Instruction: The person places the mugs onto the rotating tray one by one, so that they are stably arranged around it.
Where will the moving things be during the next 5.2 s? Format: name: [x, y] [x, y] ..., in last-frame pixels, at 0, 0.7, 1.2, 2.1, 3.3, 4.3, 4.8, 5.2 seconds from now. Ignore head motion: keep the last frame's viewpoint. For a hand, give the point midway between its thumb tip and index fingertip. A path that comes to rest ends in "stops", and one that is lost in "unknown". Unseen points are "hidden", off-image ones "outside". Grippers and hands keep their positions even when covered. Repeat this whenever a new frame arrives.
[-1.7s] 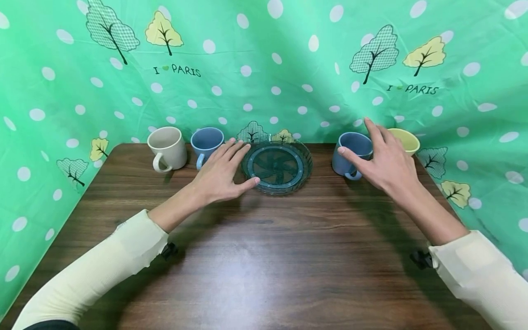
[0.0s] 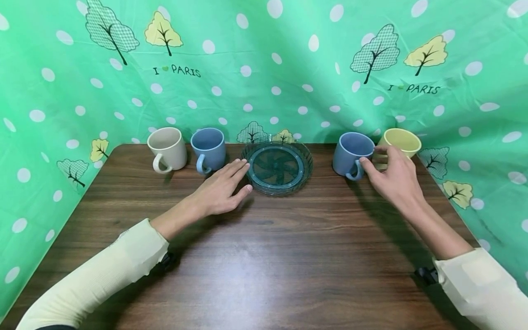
blue mug: [353, 154] [353, 154] [353, 154] [354, 154] [348, 152] [337, 148] [332, 145] [320, 145]
right hand: [379, 154] [370, 162] [364, 167] [361, 167] [362, 172] [356, 168] [352, 165] [343, 165]

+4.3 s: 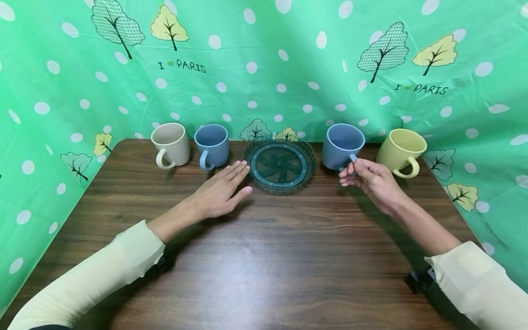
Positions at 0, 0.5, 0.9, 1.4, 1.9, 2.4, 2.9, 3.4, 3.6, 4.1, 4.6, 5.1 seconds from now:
blue mug: [342, 147] [337, 144] [325, 144] [313, 147] [302, 149] [291, 152] [281, 155] [274, 159] [271, 159] [267, 161] stops
right hand: [361, 168] [357, 165] [348, 164] [336, 167] [324, 167] [313, 169] [303, 174] [295, 179] [292, 180] [287, 183] [291, 179] [318, 171]

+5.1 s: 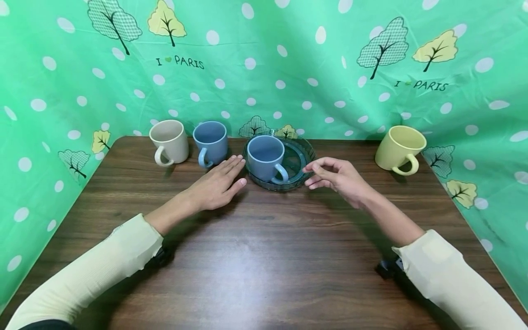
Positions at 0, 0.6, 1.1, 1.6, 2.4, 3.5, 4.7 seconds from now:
left hand: [252, 171] [252, 178] [256, 187] [259, 194] [265, 200] unknown
right hand: [317, 168] [358, 160] [381, 152] [397, 150] [410, 151] [432, 156] [430, 162]

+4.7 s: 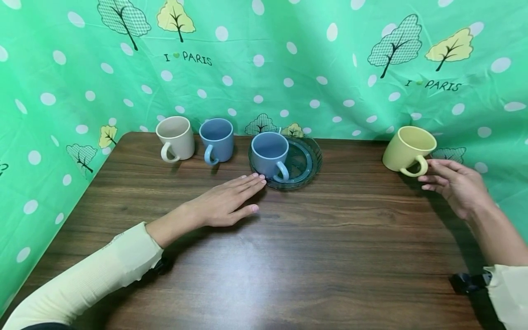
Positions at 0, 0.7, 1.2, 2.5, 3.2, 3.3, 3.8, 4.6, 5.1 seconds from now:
yellow mug: [409, 149] [409, 149] [409, 150] [406, 150] [389, 144] [386, 144] [375, 141] [344, 139] [328, 140]
right hand: [440, 164] [428, 165] [422, 167] [417, 167] [405, 164] [403, 163] [392, 161] [365, 160] [351, 162]

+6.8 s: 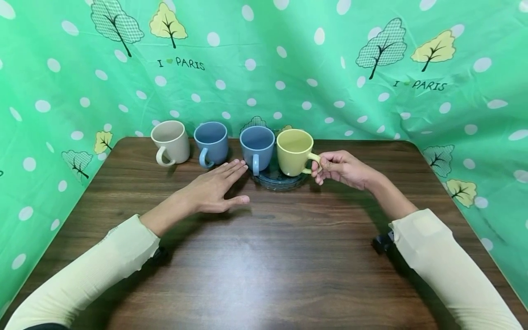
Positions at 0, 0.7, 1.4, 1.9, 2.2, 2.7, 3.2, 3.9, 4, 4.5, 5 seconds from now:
yellow mug: [295, 152] [295, 152] [293, 151] [291, 154] [290, 157] [287, 160] stops
right hand: [325, 166] [326, 160] [325, 152] [323, 149] [322, 150] [319, 152] [317, 156] stops

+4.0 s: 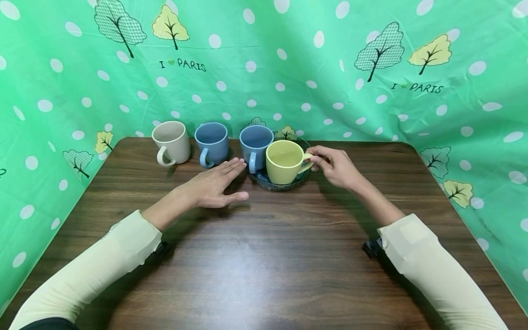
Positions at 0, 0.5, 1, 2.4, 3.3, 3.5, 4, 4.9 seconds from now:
left hand: [254, 179] [253, 179] [254, 179] [253, 180] [253, 174] [249, 170] [238, 169] [225, 170]
right hand: [317, 157] [316, 158] [317, 160] [319, 162] [324, 153] [326, 149] [328, 148] [324, 149]

